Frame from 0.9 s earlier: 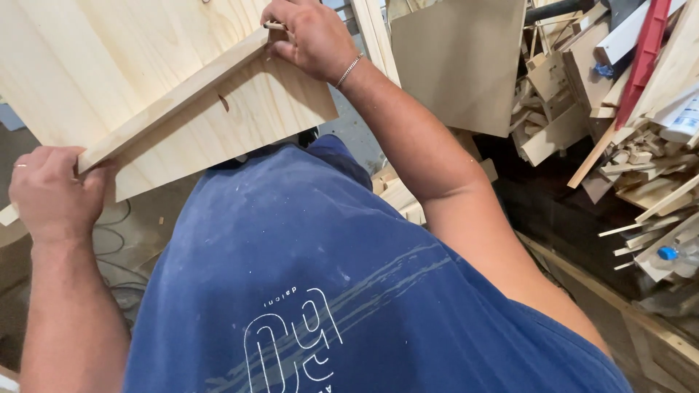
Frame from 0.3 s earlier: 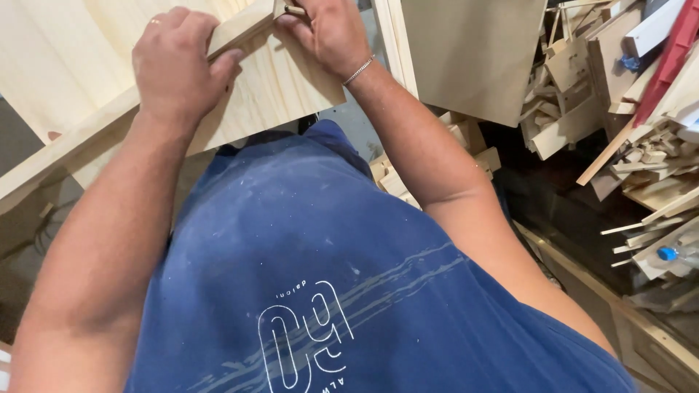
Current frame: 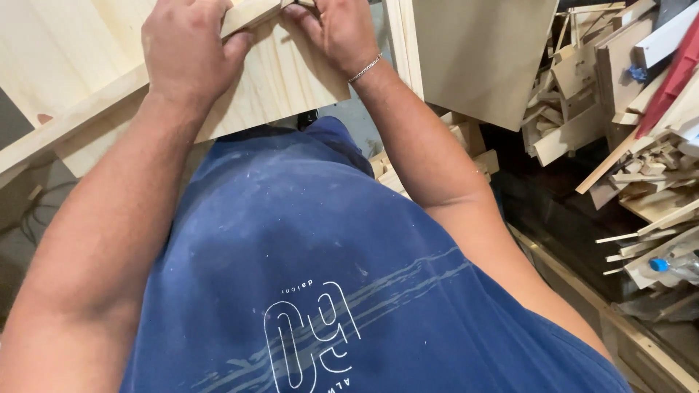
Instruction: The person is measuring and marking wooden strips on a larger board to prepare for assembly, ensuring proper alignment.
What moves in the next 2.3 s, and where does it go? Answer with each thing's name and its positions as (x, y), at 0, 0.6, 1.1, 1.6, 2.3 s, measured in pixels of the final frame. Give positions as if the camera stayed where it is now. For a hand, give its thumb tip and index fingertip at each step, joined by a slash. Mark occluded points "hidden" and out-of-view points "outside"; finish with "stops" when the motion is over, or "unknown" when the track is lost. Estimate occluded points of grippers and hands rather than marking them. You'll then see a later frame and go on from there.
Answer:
right hand: (288, 6)/(304, 7) (286, 5)/(298, 3) (284, 5)/(301, 4) (286, 5)/outside (282, 4)/outside

